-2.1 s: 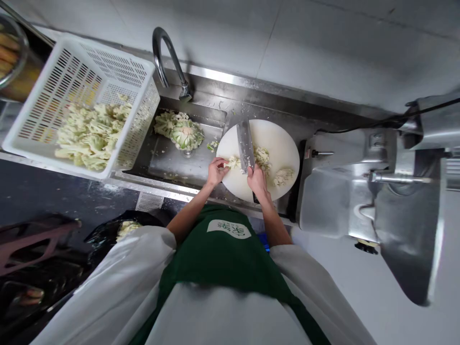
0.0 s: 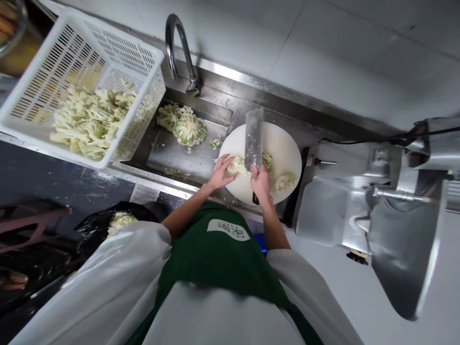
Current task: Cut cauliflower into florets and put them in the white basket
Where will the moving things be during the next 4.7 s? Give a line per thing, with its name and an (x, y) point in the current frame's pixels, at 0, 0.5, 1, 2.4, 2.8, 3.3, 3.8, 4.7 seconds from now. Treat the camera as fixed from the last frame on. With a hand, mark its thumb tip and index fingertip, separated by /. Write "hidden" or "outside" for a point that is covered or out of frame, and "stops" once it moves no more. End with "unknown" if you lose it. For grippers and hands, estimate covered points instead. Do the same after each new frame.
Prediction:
steel cleaver: (254, 139) (276, 158) (272, 159) (256, 174) (254, 172) (252, 176) (252, 178) (249, 166)
left hand: (236, 174)/(236, 160) (243, 165)/(242, 161) unknown
right hand: (253, 166)/(252, 166) (271, 182)/(268, 184) (267, 183)/(264, 185) (256, 194)/(257, 197) (256, 192)/(256, 194) (255, 201)/(253, 202) (256, 204)/(254, 204) (252, 197)/(247, 193)

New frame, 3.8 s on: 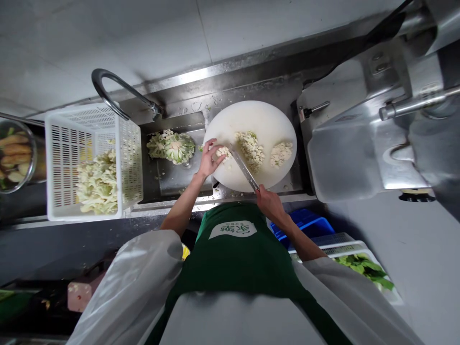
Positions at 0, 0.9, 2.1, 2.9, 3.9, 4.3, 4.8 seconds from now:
steel cleaver: (244, 169) (234, 159) (226, 149) (235, 128) (216, 142) (215, 140) (208, 149)
medium cauliflower piece: (224, 153) (224, 159) (225, 157) (224, 165) (221, 166) (222, 168) (218, 170)
left hand: (226, 158)/(224, 151) (229, 159)/(228, 155) (223, 161)/(221, 157) (228, 167)/(221, 161) (221, 168)/(218, 165) (219, 172)/(217, 169) (216, 174)/(214, 172)
right hand: (257, 192)/(258, 193) (250, 188)/(246, 185) (239, 171)/(239, 172) (243, 157)/(245, 156) (229, 168)/(230, 168) (228, 163)/(230, 163) (223, 168)/(224, 168)

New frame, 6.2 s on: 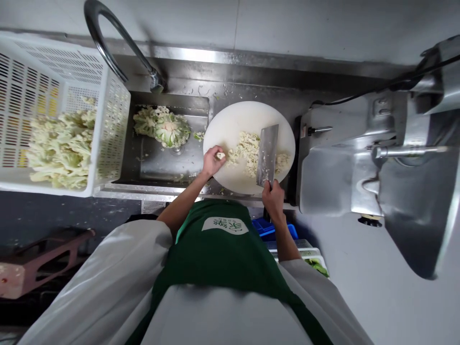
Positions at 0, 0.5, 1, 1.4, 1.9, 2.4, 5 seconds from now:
steel cleaver: (267, 155) (227, 166) (242, 163) (238, 154) (250, 164) (246, 158) (247, 133)
broad cauliflower cluster: (282, 162) (282, 162) (282, 162) (283, 162) (246, 137) (226, 149) (222, 153)
right hand: (266, 181)/(265, 185) (241, 184)/(242, 188) (247, 184)/(248, 185) (245, 186)/(245, 183) (254, 181)/(253, 182) (252, 181)/(252, 182) (250, 166)/(246, 167)

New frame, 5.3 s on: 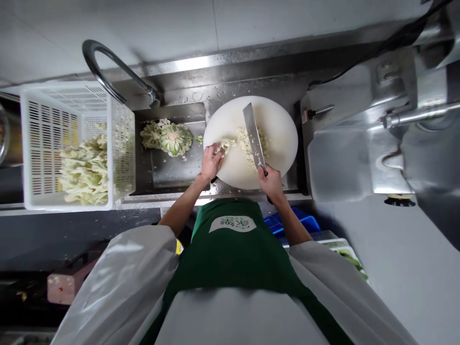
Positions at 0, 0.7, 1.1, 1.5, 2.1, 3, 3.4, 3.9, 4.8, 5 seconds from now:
steel cleaver: (254, 136) (234, 144) (220, 145) (215, 143) (213, 138) (215, 137) (222, 135) (242, 125) (261, 138) (263, 140)
broad cauliflower cluster: (225, 147) (224, 156) (220, 158) (220, 159) (219, 158) (218, 165) (218, 168) (223, 158) (231, 162) (219, 162)
left hand: (225, 156)/(221, 153) (226, 164)/(224, 163) (224, 165)/(223, 164) (224, 166)/(220, 166) (221, 160)/(220, 159) (217, 166)/(217, 167) (218, 171)/(217, 169) (232, 168)/(221, 154) (236, 164)/(231, 155) (223, 158)/(224, 159)
right hand: (259, 167)/(256, 169) (246, 172)/(246, 174) (236, 170)/(237, 171) (230, 162)/(230, 166) (230, 165)/(232, 164) (227, 164)/(229, 166) (230, 158)/(231, 162) (243, 159)/(242, 160) (259, 165)/(259, 167) (261, 167)/(260, 170)

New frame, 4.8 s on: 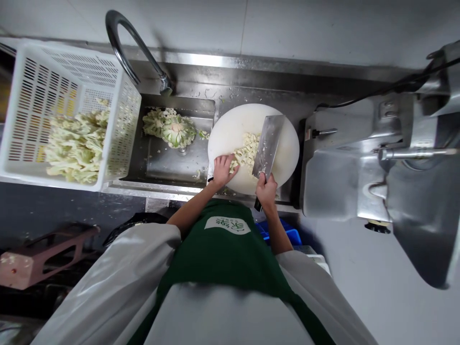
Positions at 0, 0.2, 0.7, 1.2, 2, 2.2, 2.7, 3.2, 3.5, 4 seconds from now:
steel cleaver: (268, 147) (270, 150) (263, 155) (263, 150) (242, 145) (240, 140) (273, 146) (245, 148) (238, 151) (234, 147)
broad cauliflower cluster: (234, 164) (223, 162) hidden hidden hidden hidden hidden hidden hidden hidden
small cauliflower floret: hidden hidden hidden hidden hidden hidden (240, 159) (233, 164) (231, 165) (230, 167)
left hand: (239, 167)/(235, 158) (228, 159)/(228, 160) (3, 119)/outside (237, 157)/(239, 155) (237, 167)/(238, 165) (237, 165)/(237, 163) (234, 160)/(246, 159) (231, 170)/(231, 165) stops
right hand: (262, 173)/(260, 174) (264, 175)/(261, 177) (257, 180)/(256, 181) (260, 175)/(259, 178) (245, 171)/(243, 172) (243, 167)/(242, 168) (270, 172)/(266, 175) (249, 179)/(248, 181) (244, 178)/(244, 179) (242, 176)/(243, 178)

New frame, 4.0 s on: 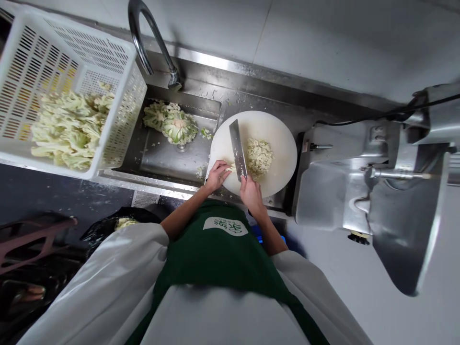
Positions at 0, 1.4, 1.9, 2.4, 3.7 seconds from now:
steel cleaver: (238, 149) (237, 166) (255, 163) (261, 162) (257, 157)
small cauliflower floret: (231, 169) (97, 124) hidden hidden hidden
large cauliflower chunk: (154, 115) (154, 115) (154, 115) (159, 111) (174, 159)
left hand: (230, 171)/(231, 168) (109, 112)/(110, 119) (133, 119)/(135, 113) (162, 115)/(164, 113) (178, 164)/(174, 159)
right hand: (243, 178)/(243, 180) (245, 184)/(246, 191) (255, 181)/(258, 186) (257, 180)/(259, 183) (253, 177)/(259, 181)

